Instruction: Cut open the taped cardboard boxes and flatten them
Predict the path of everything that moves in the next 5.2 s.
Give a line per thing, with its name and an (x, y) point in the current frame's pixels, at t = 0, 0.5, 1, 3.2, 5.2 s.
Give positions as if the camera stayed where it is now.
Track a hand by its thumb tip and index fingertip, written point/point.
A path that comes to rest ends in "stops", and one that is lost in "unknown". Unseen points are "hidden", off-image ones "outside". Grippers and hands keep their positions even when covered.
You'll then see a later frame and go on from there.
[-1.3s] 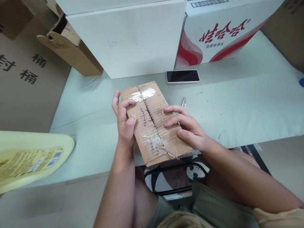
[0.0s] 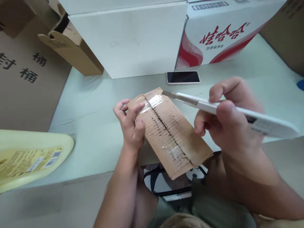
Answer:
small brown cardboard box: (169, 132) (161, 133) (161, 133) (162, 123) hidden
white utility knife: (228, 113) (180, 130) (182, 131) (240, 142) (189, 112)
left hand: (142, 120)/(145, 105) (145, 121)/(146, 106) (144, 122)/(146, 106) (133, 115)/(135, 102) unknown
right hand: (212, 101)/(192, 97) (162, 130)/(161, 121) (165, 128)/(163, 121) (203, 130)/(213, 141) (194, 110)/(188, 102)

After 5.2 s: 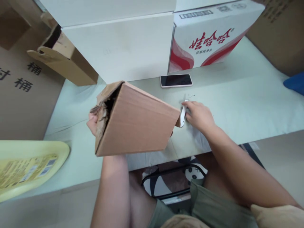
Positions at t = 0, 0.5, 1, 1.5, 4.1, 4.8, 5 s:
small brown cardboard box: hidden (146, 108) (154, 110) (143, 102) (160, 140) (148, 121) (136, 94)
white utility knife: (183, 114) (182, 113) (180, 112) (178, 110) stops
right hand: (188, 112)/(182, 104) (178, 124)/(166, 104) (188, 110)/(192, 85) (171, 116)/(182, 90) unknown

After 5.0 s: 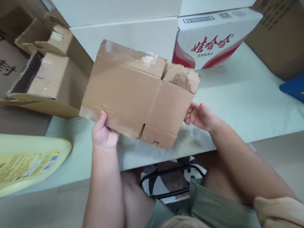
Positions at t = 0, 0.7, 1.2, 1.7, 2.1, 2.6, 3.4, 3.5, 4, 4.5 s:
small brown cardboard box: (139, 94) outside (260, 32) (247, 45) stops
small brown cardboard box: (52, 87) (52, 87) (52, 87) (52, 87) (52, 87) (67, 90) (143, 121) (142, 118) (147, 114) (149, 117)
left hand: (105, 108)/(106, 106) (103, 101)/(117, 104) (115, 96)/(125, 103) (107, 100)/(117, 105) (85, 118)/(86, 119) (54, 134)/(39, 140) (83, 110)/(103, 108) (76, 110)/(96, 111) (112, 109)/(103, 99) (117, 108)/(123, 102)
right hand: (197, 103)/(185, 109) outside (254, 58)/(256, 52) (245, 60)/(247, 53) (118, 98)/(108, 95) (82, 108)/(72, 110) (184, 133)/(174, 136) (184, 131)/(175, 133) (177, 132)/(184, 101) (177, 131)/(169, 116)

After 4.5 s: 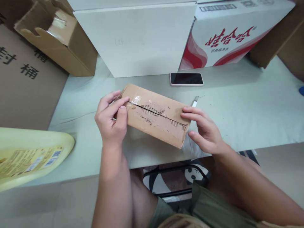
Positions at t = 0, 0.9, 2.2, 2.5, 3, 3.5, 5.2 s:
white utility knife: (194, 103) (194, 103) (194, 103) (194, 103) (192, 108) (216, 125) (207, 103)
small brown cardboard box: (154, 115) hidden (152, 129) (154, 129) (156, 131) (177, 135) (152, 144)
right hand: (187, 133)/(180, 116) (191, 135)/(200, 90) (181, 147)/(172, 139) (192, 127)/(180, 124) (185, 118)/(187, 116) (205, 130)/(201, 124) (201, 114)/(197, 108)

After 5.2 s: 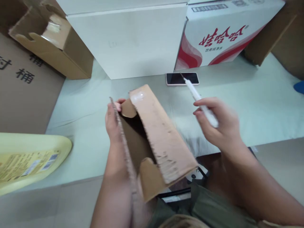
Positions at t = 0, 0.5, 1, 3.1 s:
white utility knife: (200, 103) (177, 109) stops
small brown cardboard box: (150, 144) (152, 125) (154, 109) (146, 116)
right hand: (195, 113)/(191, 107) (176, 130)/(169, 130) (173, 130)/(173, 119) (190, 108)/(187, 106)

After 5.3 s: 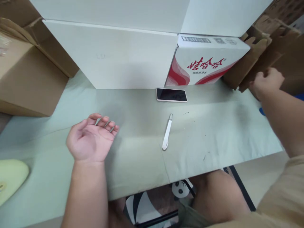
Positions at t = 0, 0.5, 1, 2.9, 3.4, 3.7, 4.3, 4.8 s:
small brown cardboard box: hidden (247, 62) (251, 59) hidden (250, 68) stops
small brown cardboard box: (26, 79) (26, 79) (26, 79) (26, 79) (26, 79) (26, 79) outside (104, 181)
left hand: (88, 117)/(94, 119) (88, 117)/(96, 119) (80, 122)/(95, 118) (63, 123)/(84, 118) (30, 142)/(50, 141) (1, 148)/(28, 149) outside (25, 144)/(33, 120)

